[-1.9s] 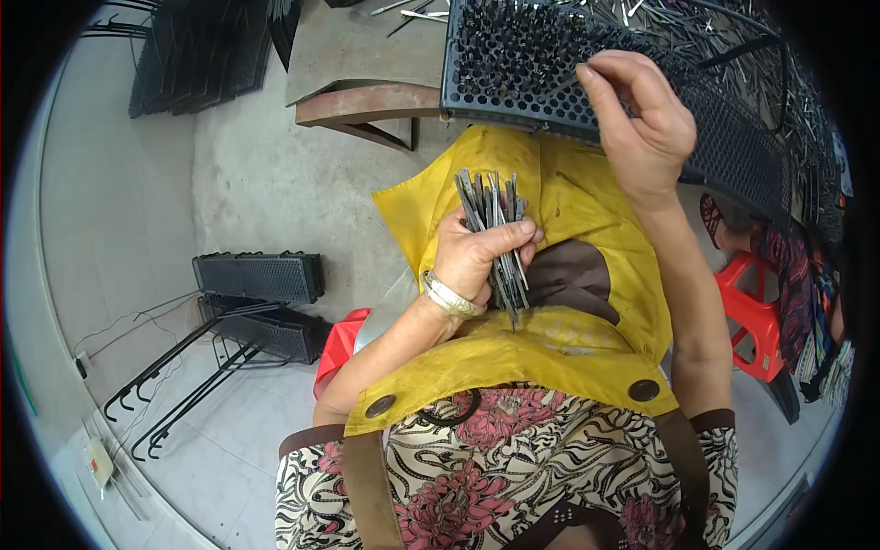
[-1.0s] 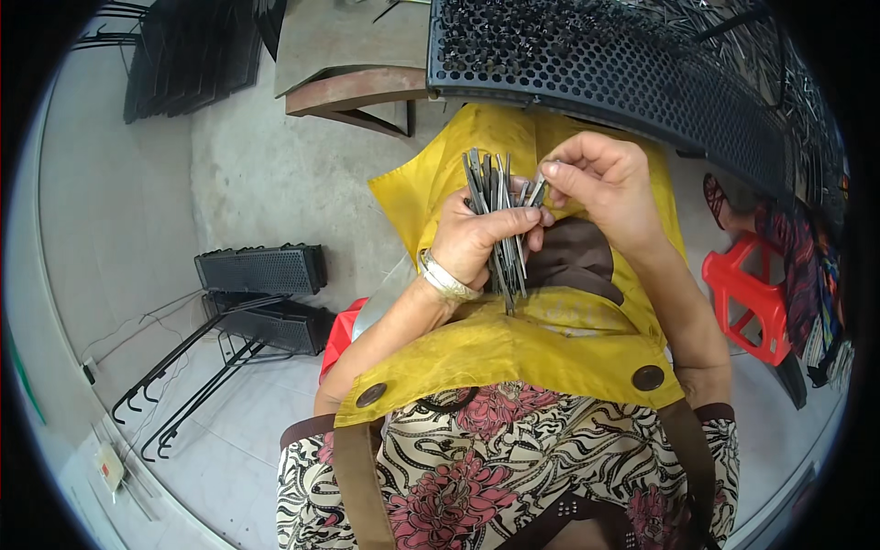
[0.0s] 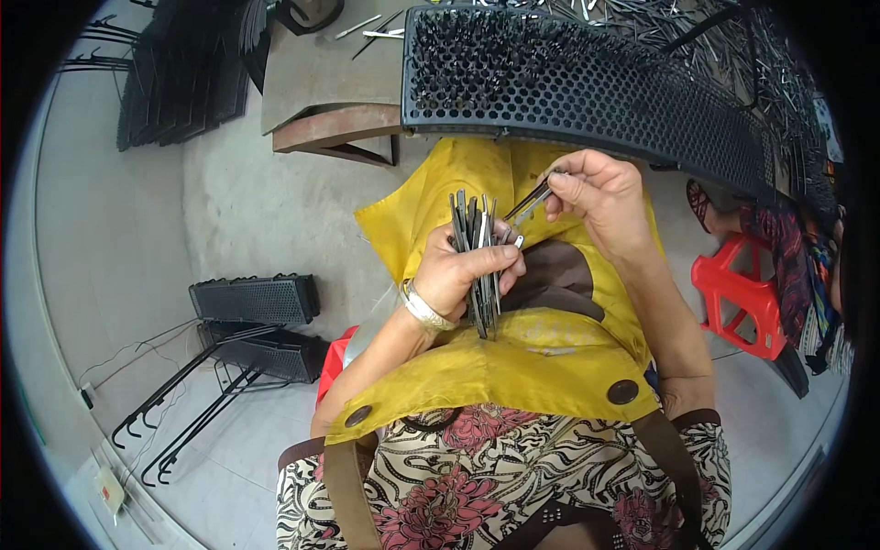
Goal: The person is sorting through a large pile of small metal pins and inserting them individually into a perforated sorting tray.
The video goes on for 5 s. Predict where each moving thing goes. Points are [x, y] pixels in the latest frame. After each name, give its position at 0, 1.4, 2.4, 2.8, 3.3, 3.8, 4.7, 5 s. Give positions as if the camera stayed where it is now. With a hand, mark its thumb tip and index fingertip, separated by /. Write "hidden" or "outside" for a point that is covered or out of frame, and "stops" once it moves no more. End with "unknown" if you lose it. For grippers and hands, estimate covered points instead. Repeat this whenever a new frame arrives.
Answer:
metal pin: hidden hidden [514, 240] [531, 213] [506, 232] hidden hidden hidden
left hand: [516, 250]/[510, 236] [510, 244]/[506, 231] [530, 267]/[531, 239] [525, 260]/[522, 250] [492, 230]/[499, 236] [489, 229]/[494, 227] stops
right hand: [555, 177]/[550, 171] [520, 78]/[524, 69] [522, 206]/[514, 206] [547, 193]/[541, 194] [521, 271]/[518, 256] [522, 276]/[528, 261] [531, 267]/[535, 261] [540, 243]/[543, 238]

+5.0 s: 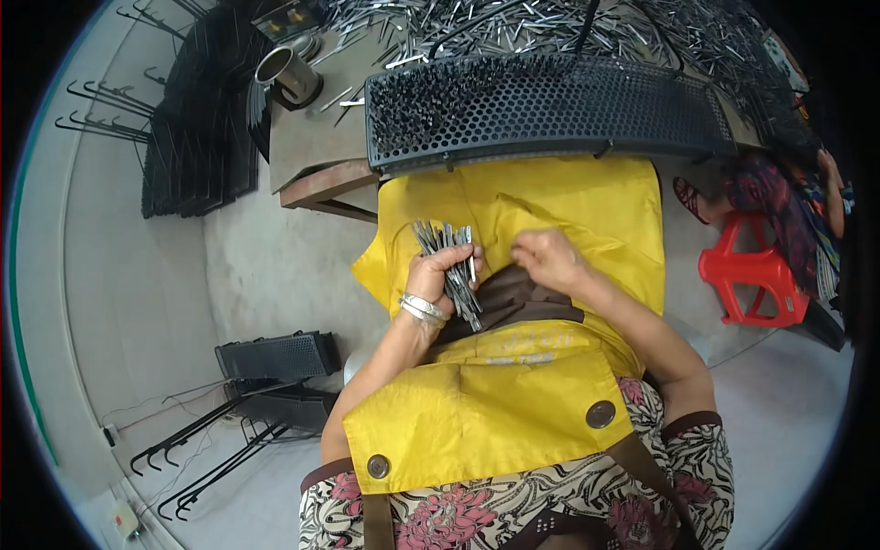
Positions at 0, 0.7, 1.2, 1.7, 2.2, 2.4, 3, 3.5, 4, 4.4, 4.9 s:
few metal pins: hidden hidden hidden [477, 247] [478, 145] [464, 123] [458, 125] hidden hidden hidden hidden
few metal pins: hidden hidden hidden hidden hidden hidden hidden hidden [468, 240] [493, 193] [448, 132]
left hand: [466, 246]/[472, 247] [459, 246]/[463, 248] [466, 235]/[470, 236] [486, 241]/[482, 239] [471, 240]/[470, 238] [471, 241]/[469, 239] [474, 241]/[473, 240] [475, 237]/[474, 238] [491, 252]/[489, 248] [485, 243]/[485, 237] [486, 244]/[487, 239]
right hand: [519, 258]/[521, 253] [518, 250]/[514, 253] [516, 202]/[516, 197] [482, 228]/[481, 228] [499, 125]/[492, 120] [483, 112]/[477, 105] [476, 118]/[471, 110] [465, 118]/[458, 109] [475, 232]/[468, 227] [508, 168]/[501, 162] [461, 124]/[454, 115]

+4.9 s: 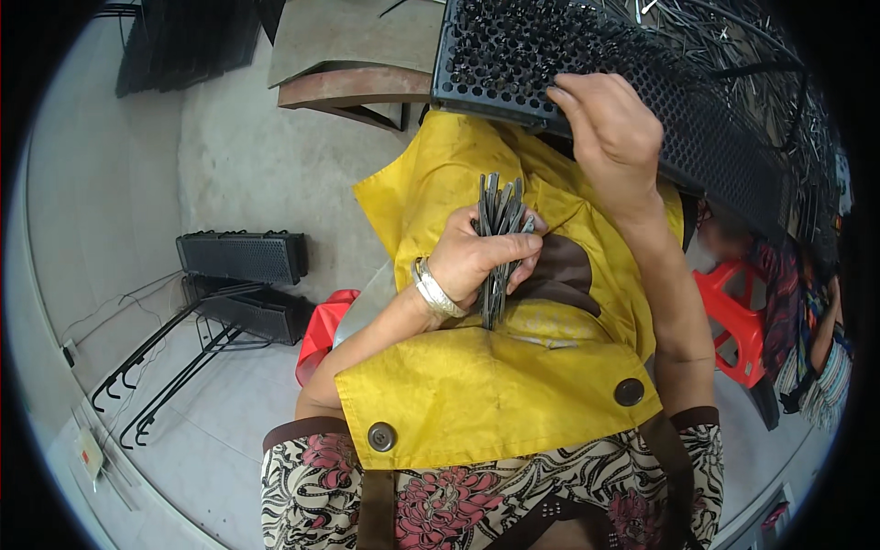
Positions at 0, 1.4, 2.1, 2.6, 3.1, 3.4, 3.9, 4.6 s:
large bundle of metal pins: [499, 245] [502, 250] [509, 256] [509, 261] [528, 262] [518, 272] [493, 297] [496, 239]
few metal pins: hidden hidden [522, 206] [535, 216] [549, 223] [578, 196] [618, 83] [587, 54]
left hand: [540, 241]/[539, 230] [543, 254]/[545, 240] [547, 261]/[547, 248] [546, 270]/[550, 254] [565, 274]/[564, 258] [552, 275]/[548, 259] [524, 313]/[522, 278] [531, 242]/[525, 227]
right hand: [568, 88]/[568, 76] [579, 90]/[577, 77] [537, 194]/[532, 198] [548, 204]/[544, 197] [565, 205]/[558, 193] [603, 178]/[600, 168] [648, 84]/[649, 74] [593, 58]/[595, 47]

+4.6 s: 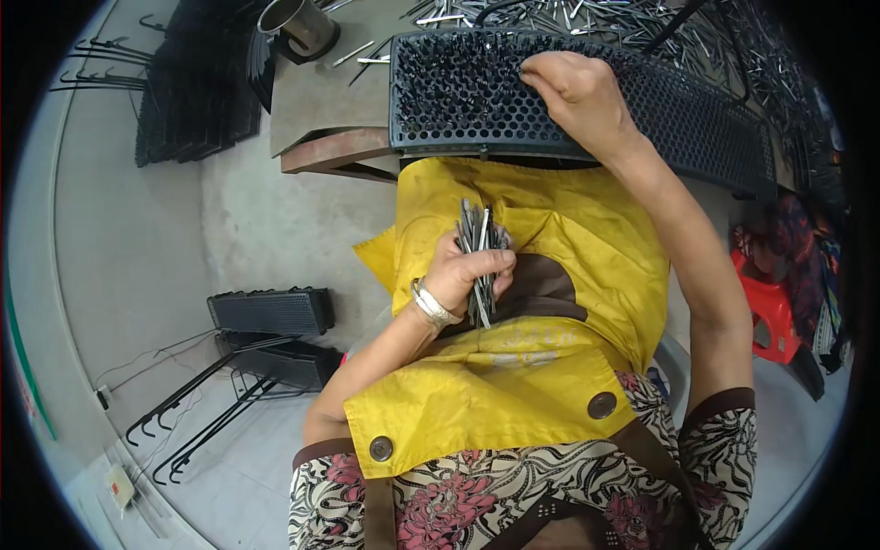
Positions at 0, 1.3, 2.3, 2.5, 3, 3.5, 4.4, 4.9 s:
large bundle of metal pins: [480, 261] [486, 276] [508, 275] [505, 272] [493, 276] [492, 272] [455, 247] [432, 234]
few metal pins: hidden [493, 244] [599, 174] [613, 151] [556, 95] [550, 75] hidden hidden
left hand: [511, 258]/[505, 246] [519, 279]/[517, 261] [532, 293]/[540, 250] [531, 291]/[538, 251] [522, 285]/[527, 248] [520, 283]/[525, 246] [490, 252]/[486, 212] [455, 223]/[454, 187]
right hand: [529, 75]/[527, 64] [499, 233]/[496, 222] [631, 154]/[620, 149] [646, 138]/[637, 129] [577, 82]/[571, 75] [563, 72]/[559, 66] [552, 147]/[554, 143] [501, 212]/[500, 198]

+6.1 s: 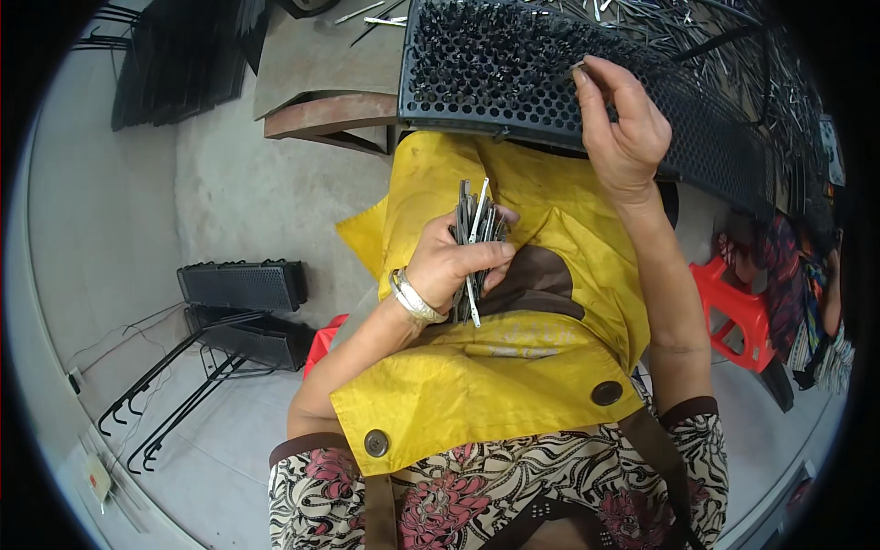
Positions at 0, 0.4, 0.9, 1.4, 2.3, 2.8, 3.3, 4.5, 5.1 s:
large bundle of metal pins: [476, 247] [477, 249] [489, 254] [487, 258] [490, 258] [498, 271] [495, 266] [477, 255] [473, 254]
metal pin: hidden hidden [497, 227] [581, 88] hidden hidden hidden hidden hidden
few metal pins: hidden hidden hidden hidden hidden hidden hidden [557, 175] [539, 186]
few metal pins: hidden hidden hidden hidden hidden hidden hidden [562, 178] [537, 205]
left hand: [512, 251]/[512, 219] [515, 252]/[514, 226] [524, 271]/[528, 249] [520, 268]/[522, 240] [522, 276]/[525, 257] [524, 297]/[530, 274] [524, 292]/[529, 269] [518, 256]/[515, 234] [510, 234]/[498, 239]
right hand: [582, 72]/[588, 56] [569, 77]/[570, 64] [508, 201]/[503, 201] [607, 83]/[606, 77] [512, 197]/[510, 175] [554, 156]/[555, 143] [551, 77]/[556, 66] [600, 151]/[587, 155] [570, 167]/[559, 172]

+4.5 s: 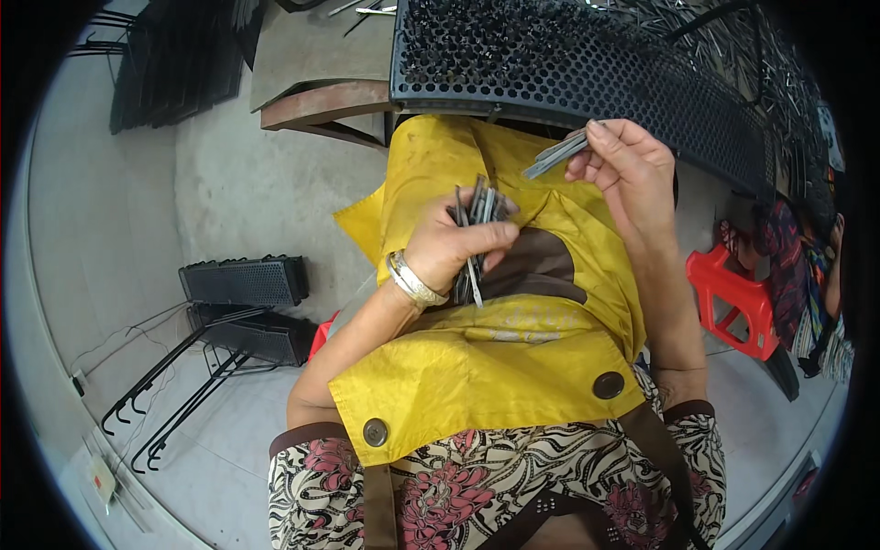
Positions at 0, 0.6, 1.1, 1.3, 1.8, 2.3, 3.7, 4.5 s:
few metal pins: [554, 154] [537, 166] [520, 170] [553, 144] [559, 76] [556, 75] hidden hidden
few metal pins: [560, 157] [535, 185] [530, 198] [533, 203] [531, 201] [531, 199] [526, 195] [553, 74]
left hand: [517, 236]/[514, 215] [508, 214]/[497, 220] [516, 227]/[510, 229] [514, 231]/[506, 237] [514, 233]/[504, 238] [515, 234]/[507, 236] [512, 229]/[507, 228] [506, 212]/[503, 215]
right hand: [597, 129]/[584, 133] [567, 145]/[556, 151] [555, 156]/[544, 158] [585, 132]/[572, 133] [590, 78]/[580, 69] [582, 76]/[572, 69] [538, 175]/[530, 163] [572, 75]/[565, 56]

